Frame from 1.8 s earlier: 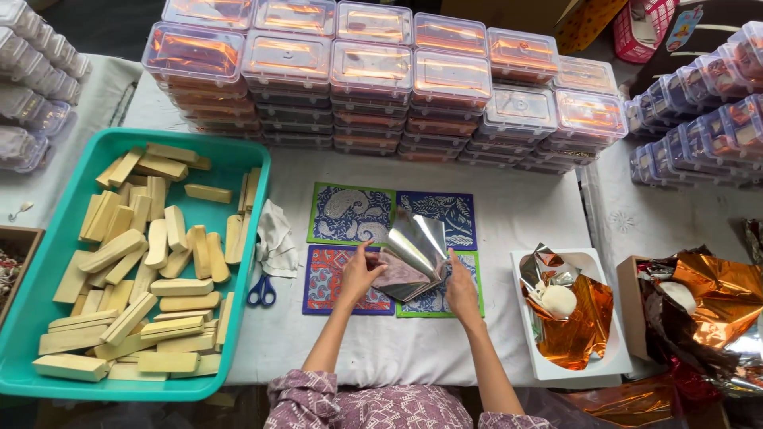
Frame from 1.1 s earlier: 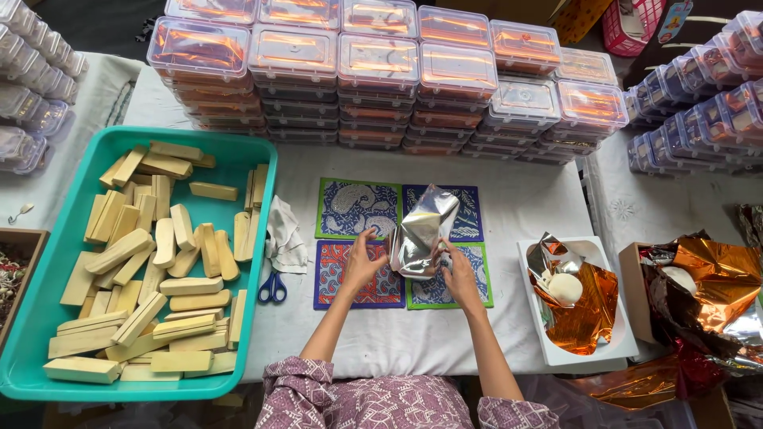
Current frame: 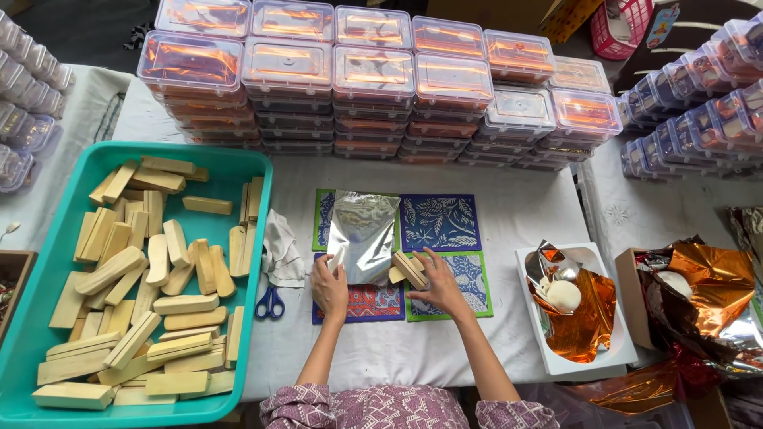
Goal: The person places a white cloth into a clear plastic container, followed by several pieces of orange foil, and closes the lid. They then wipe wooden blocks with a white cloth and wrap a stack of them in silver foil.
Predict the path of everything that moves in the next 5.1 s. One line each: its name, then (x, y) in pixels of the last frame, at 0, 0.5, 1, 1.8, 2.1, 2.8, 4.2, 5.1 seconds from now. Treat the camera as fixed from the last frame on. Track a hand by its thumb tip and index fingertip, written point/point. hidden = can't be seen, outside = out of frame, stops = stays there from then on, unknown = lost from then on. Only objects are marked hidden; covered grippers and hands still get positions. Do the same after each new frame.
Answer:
silver and orange foil sheet: (362, 236) (361, 232) (376, 236) (378, 236) (375, 234) (376, 236) (387, 240) (387, 240)
stack of wooden blocks: (409, 269) (406, 266) (414, 256) (394, 271) (392, 272) (391, 272) (396, 277) (400, 279)
left hand: (340, 265)/(327, 257) (356, 272)/(357, 259) (400, 279)/(396, 272) (390, 287)/(386, 262) (384, 286)/(379, 264) (386, 284)/(382, 266) (386, 293)/(387, 264) (394, 291)/(389, 286)
right hand: (407, 297)/(413, 249) (419, 275)/(414, 256) (420, 270)/(421, 250) (397, 286)/(395, 262) (412, 265)/(417, 244) (415, 270)/(425, 252) (405, 290)/(406, 265) (402, 301)/(405, 264)

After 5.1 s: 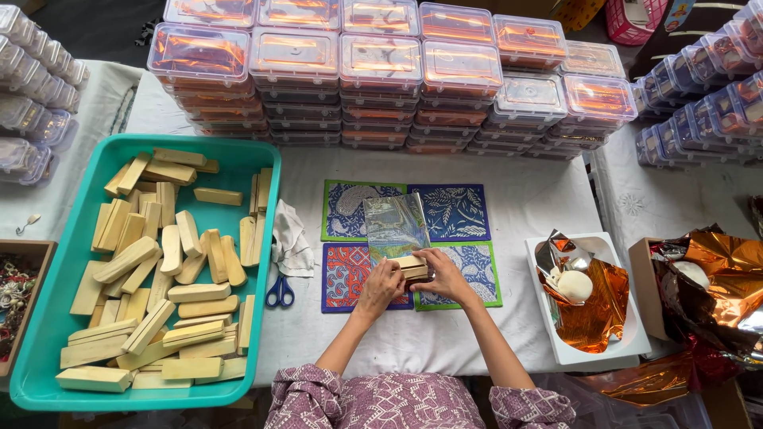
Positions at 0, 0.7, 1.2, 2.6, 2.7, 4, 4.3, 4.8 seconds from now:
left hand: (403, 281)/(398, 275) (400, 278)/(397, 273) (400, 276)/(399, 256) (405, 268)/(399, 249) (402, 270)/(398, 248) (400, 272)/(389, 252) (399, 266)/(388, 249) (394, 261)/(382, 245)
right hand: (411, 291)/(414, 253) (411, 283)/(413, 251) (415, 282)/(414, 261) (414, 270)/(415, 247) (414, 269)/(414, 247) (410, 275)/(416, 253) (414, 268)/(414, 246) (414, 256)/(413, 239)

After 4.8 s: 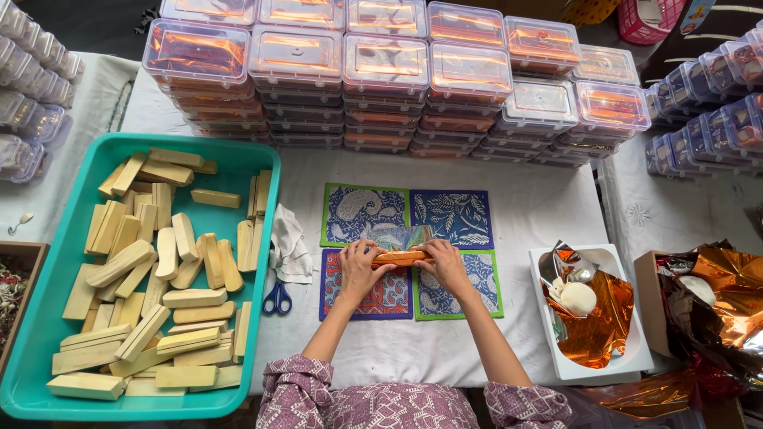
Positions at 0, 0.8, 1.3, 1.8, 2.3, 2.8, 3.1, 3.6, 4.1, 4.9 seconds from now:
silver and orange foil sheet: (399, 248) (400, 247) (403, 256) (401, 258) (400, 251) (406, 242) (408, 240) (403, 240) (406, 262) (418, 305)
left hand: (393, 267)/(382, 251) (392, 258)/(390, 245) (392, 272)/(392, 249) (393, 274)/(388, 251) (391, 256)/(384, 245) (388, 239)/(397, 230) (399, 254)/(399, 232) (403, 253)/(395, 243) (409, 274)/(404, 263) (396, 303)/(409, 286)
right hand: (414, 264)/(414, 246) (411, 253)/(413, 239) (411, 271)/(414, 248) (412, 266)/(414, 250) (414, 249)/(414, 244) (413, 232)/(414, 226) (414, 227)/(416, 221) (430, 242)/(421, 237) (417, 265)/(414, 260) (416, 290)/(412, 293)

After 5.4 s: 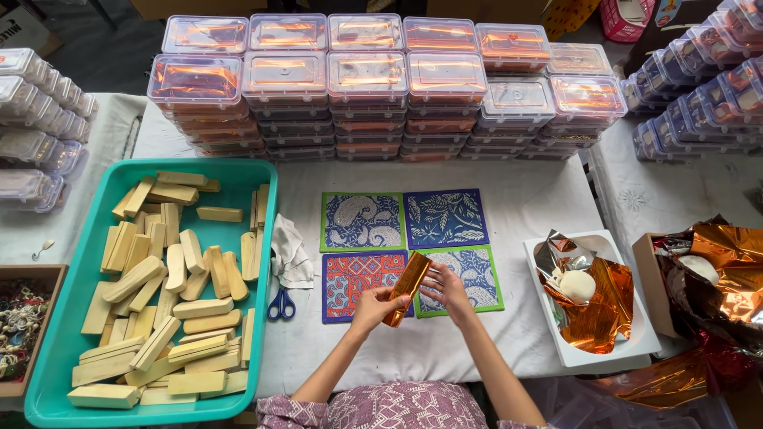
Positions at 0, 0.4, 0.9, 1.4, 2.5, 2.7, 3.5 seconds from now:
silver and orange foil sheet: (407, 287) (409, 294) (409, 288) (432, 263) (421, 263) (415, 258) (390, 174)
left hand: (407, 300)/(404, 293) (410, 305)/(404, 300) (411, 298)/(408, 297) (383, 283)/(388, 285) (412, 281)/(404, 259) (406, 274)/(399, 253) (383, 185)/(383, 166)
right hand: (441, 263)/(427, 264) (432, 261)/(432, 259) (418, 273)/(428, 260) (441, 253)/(447, 246) (426, 261)/(428, 256) (438, 251)/(454, 239) (398, 181)/(391, 158)

